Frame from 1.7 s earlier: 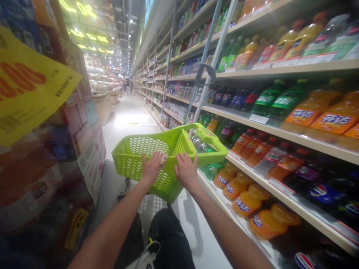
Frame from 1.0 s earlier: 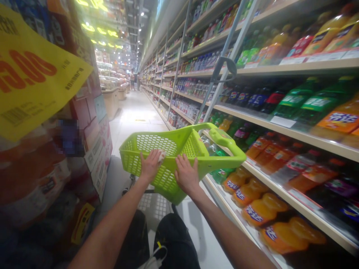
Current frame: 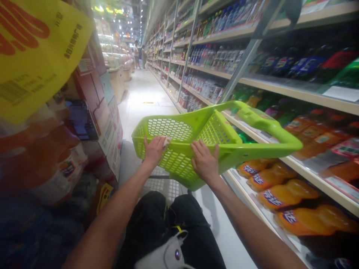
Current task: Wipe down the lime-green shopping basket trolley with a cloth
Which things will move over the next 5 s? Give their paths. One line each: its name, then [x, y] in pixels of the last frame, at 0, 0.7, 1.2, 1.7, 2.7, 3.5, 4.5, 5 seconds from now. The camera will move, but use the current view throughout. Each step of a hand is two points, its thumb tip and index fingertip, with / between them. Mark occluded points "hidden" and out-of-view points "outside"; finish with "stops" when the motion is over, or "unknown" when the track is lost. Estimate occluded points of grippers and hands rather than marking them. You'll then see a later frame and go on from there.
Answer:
small white cloth: [166, 142] [156, 138] [154, 138] [161, 138] [175, 137] [174, 137] [193, 139] [209, 138]
lime-green shopping basket trolley: [188, 147] [192, 142] [193, 142] [196, 141] [198, 142] [198, 138] [195, 141] [198, 141]
left hand: [165, 145]/[166, 138] [155, 145]/[155, 135] [157, 141]/[158, 137] [160, 142]/[162, 137] [174, 139]/[175, 134] [171, 132]/[173, 127] [177, 149]/[173, 139] [180, 151]/[175, 140]
right hand: [193, 156]/[189, 144] [195, 151]/[197, 140] [198, 154]/[197, 143] [199, 150]/[197, 140] [202, 149]/[199, 139] [176, 148]/[174, 137] [195, 146]/[190, 138] [212, 141]/[207, 132]

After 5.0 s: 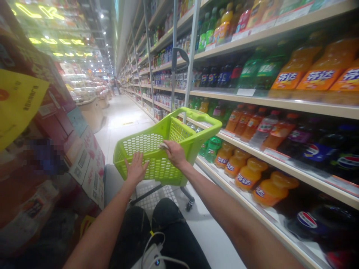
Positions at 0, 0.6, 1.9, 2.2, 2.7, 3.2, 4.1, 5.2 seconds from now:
small white cloth: [164, 146] [168, 139] [200, 122] [188, 128] [171, 139] [164, 158] [186, 150] [185, 160]
lime-green shopping basket trolley: [160, 150] [159, 150] [154, 151] [151, 152] [150, 150] [154, 148] stops
left hand: [147, 162]/[143, 153] [145, 163]/[141, 154] [142, 161]/[139, 155] [137, 159]/[135, 155] [164, 150]/[164, 146] unknown
right hand: [166, 147]/[162, 141] [168, 152]/[163, 141] [201, 126]/[198, 122] [191, 133]/[186, 128] [174, 144]/[171, 140] [167, 170]/[163, 153] [191, 154]/[185, 146] [184, 160]/[184, 148]

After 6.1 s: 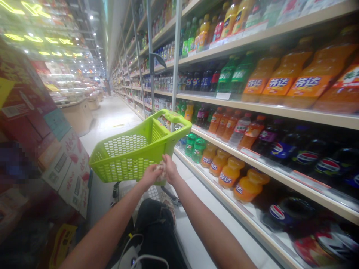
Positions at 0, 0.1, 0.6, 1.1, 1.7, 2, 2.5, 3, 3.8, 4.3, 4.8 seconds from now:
small white cloth: [161, 169] [158, 171] [153, 173] [158, 172] [159, 171] [164, 163] [172, 142] [181, 130] [163, 143] [154, 148] [137, 168]
left hand: [165, 172]/[163, 169] [162, 171]/[160, 169] [157, 169]/[156, 168] [160, 167]/[158, 165] [168, 163]/[163, 163] [162, 157]/[161, 158] [163, 167]/[165, 155] [159, 166]/[162, 153] [149, 169]/[153, 156] [136, 175]/[140, 161] [123, 181]/[127, 167]
right hand: [165, 155]/[161, 154] [162, 159]/[161, 152] [152, 176]/[153, 162] [161, 166]/[158, 165] [158, 174]/[159, 158] [169, 165]/[166, 154] [173, 151]/[169, 143] [179, 141]/[180, 131] [163, 151]/[160, 143] [155, 160]/[152, 151] [140, 174]/[135, 168]

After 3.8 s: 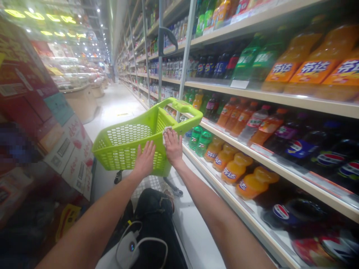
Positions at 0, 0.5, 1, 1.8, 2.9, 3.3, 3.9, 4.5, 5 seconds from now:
small white cloth: [167, 133] [157, 138] [138, 157] [100, 154] [115, 165] [120, 150] [131, 150] [142, 150] [148, 156]
left hand: [150, 159]/[155, 146] [136, 164]/[141, 151] [124, 169]/[128, 156] [100, 177]/[99, 162] [104, 175]/[105, 160] [107, 172]/[108, 157] [118, 169]/[120, 154] [130, 168]/[132, 153] [138, 167]/[141, 152]
right hand: [165, 142]/[163, 133] [157, 150]/[155, 140] [141, 163]/[136, 157] [106, 162]/[99, 155] [118, 171]/[112, 167] [123, 158]/[117, 152] [133, 158]/[128, 151] [147, 159]/[142, 152] [151, 164]/[146, 159]

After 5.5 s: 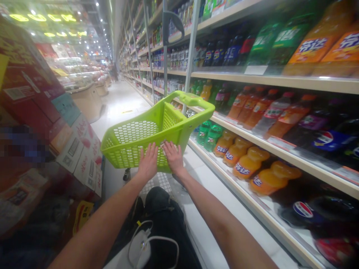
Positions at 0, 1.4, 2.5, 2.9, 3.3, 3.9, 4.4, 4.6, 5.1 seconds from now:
small white cloth: [164, 147] [204, 116] [167, 136] [160, 130] [148, 147] [136, 157] [125, 155] [118, 161] [113, 164]
left hand: [154, 162]/[157, 147] [170, 151]/[175, 135] [160, 154]/[164, 138] [147, 154]/[149, 138] [138, 160]/[140, 145] [124, 167]/[127, 153] [116, 171]/[117, 156] [111, 174]/[112, 159] [108, 174]/[105, 160]
right hand: [167, 152]/[163, 145] [200, 124]/[202, 111] [171, 145]/[165, 137] [164, 139]/[159, 131] [152, 154]/[146, 148] [138, 163]/[132, 159] [129, 163]/[123, 158] [123, 167]/[117, 163] [117, 171]/[112, 168]

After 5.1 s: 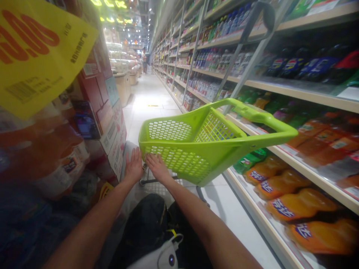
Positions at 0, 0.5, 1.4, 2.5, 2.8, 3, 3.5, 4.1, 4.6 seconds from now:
small white cloth: [146, 157] [167, 151] [192, 134] [228, 141] [201, 146] [216, 143] [212, 143] [191, 147] [190, 145]
lime-green shopping basket trolley: [194, 144] [194, 144] [194, 144] [194, 153] [193, 152] [191, 151] [190, 149] [192, 149] [190, 146]
left hand: [141, 166]/[141, 150] [155, 162]/[157, 148] [168, 159]/[171, 142] [153, 168]/[155, 148] [153, 172]/[156, 151] [149, 171]/[150, 151] [151, 174]/[151, 154] [147, 174]/[148, 155] [151, 179]/[149, 157]
right hand: [149, 166]/[144, 160] [171, 161]/[166, 153] [196, 148]/[189, 139] [231, 153]/[224, 143] [205, 156]/[197, 147] [218, 155]/[210, 143] [215, 154]/[206, 142] [196, 158]/[189, 145] [197, 153]/[189, 142]

